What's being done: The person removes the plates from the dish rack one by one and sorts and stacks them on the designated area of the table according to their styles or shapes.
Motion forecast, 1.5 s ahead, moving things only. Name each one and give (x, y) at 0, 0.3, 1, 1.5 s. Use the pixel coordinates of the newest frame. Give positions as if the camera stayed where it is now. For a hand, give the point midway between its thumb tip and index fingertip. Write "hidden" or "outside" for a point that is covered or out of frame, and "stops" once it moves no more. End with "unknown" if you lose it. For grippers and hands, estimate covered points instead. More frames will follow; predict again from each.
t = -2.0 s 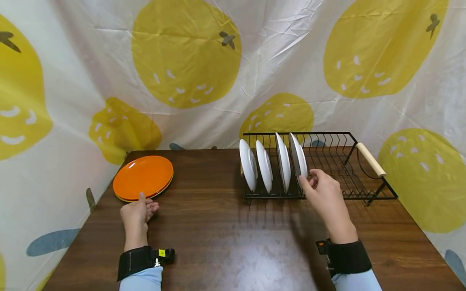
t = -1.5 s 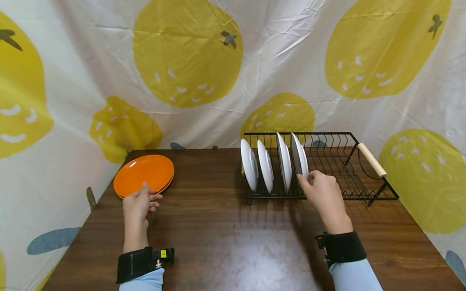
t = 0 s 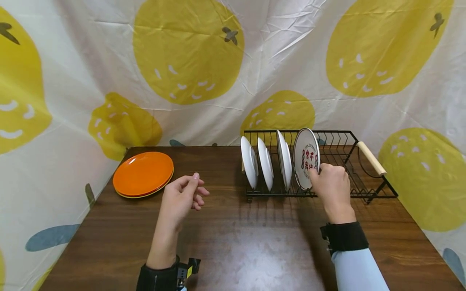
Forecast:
white plate with red characters: (307, 159) (308, 157) (323, 141) (322, 130)
left hand: (200, 177) (199, 176) (199, 174) (209, 163)
right hand: (305, 172) (307, 169) (324, 167) (326, 158)

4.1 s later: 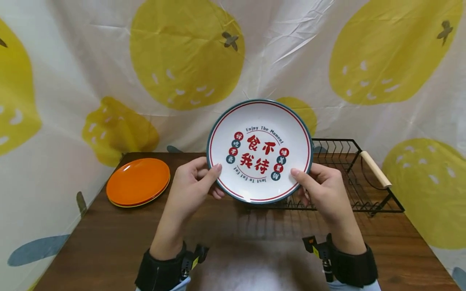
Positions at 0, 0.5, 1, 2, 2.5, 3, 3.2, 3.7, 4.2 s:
white plate with red characters: (260, 152) (222, 128) (195, 134) (201, 174) (202, 179) stops
left hand: (220, 163) (196, 152) (180, 155) (187, 186) (188, 191) (185, 189) (184, 188) (178, 183) (182, 169)

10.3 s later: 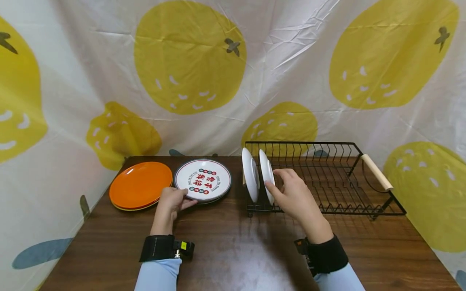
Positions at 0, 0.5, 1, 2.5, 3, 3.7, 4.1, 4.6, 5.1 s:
white plate with red characters: (203, 179) (202, 180) (193, 181) stops
teal-rimmed lettered plate: (267, 175) (266, 174) (268, 173) (285, 157) (279, 144) (258, 147) (255, 151) stops
left hand: (187, 188) (182, 183) (182, 191) (199, 158) (222, 159) (226, 157) (224, 160) (226, 163) (226, 164)
right hand: (264, 175) (262, 179) (264, 178) (291, 165) (289, 160) (277, 163) stops

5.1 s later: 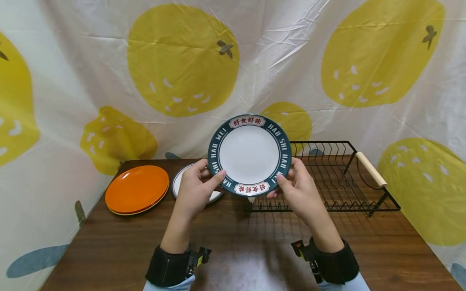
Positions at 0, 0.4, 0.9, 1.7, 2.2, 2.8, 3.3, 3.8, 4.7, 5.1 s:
teal-rimmed lettered plate: (250, 155) (250, 157) (248, 153) (179, 155) (188, 175) (190, 180) (189, 180) (185, 183) stops
teal-rimmed lettered plate: (251, 200) (251, 200) (251, 200) (251, 200) (245, 174) (246, 173) (253, 170) (252, 169) (252, 169) (257, 164)
left hand: (222, 166) (222, 167) (220, 164) (177, 167) (183, 181) (184, 187) (178, 185) (176, 179) (187, 174) (195, 173)
right hand: (272, 165) (271, 166) (270, 162) (247, 179) (235, 184) (231, 187) (242, 182) (247, 178) (249, 176) (259, 165)

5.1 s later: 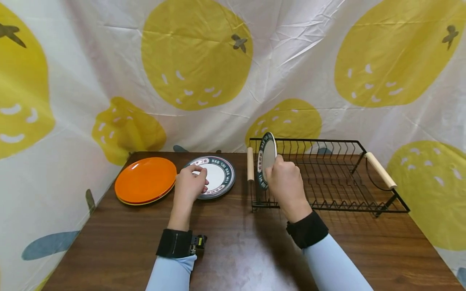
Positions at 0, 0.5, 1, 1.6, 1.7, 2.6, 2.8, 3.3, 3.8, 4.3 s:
teal-rimmed lettered plate: (267, 161) (282, 145) (261, 147) (256, 157) (256, 158) (253, 160) (250, 161) (197, 157) (202, 171) (202, 174)
left hand: (204, 168) (209, 162) (220, 152) (220, 153) (220, 155) (220, 160) (217, 159) (181, 164) (186, 176) (185, 174)
right hand: (268, 162) (286, 156) (278, 157) (278, 162) (278, 163) (278, 161) (274, 161) (283, 156) (283, 156) (280, 158)

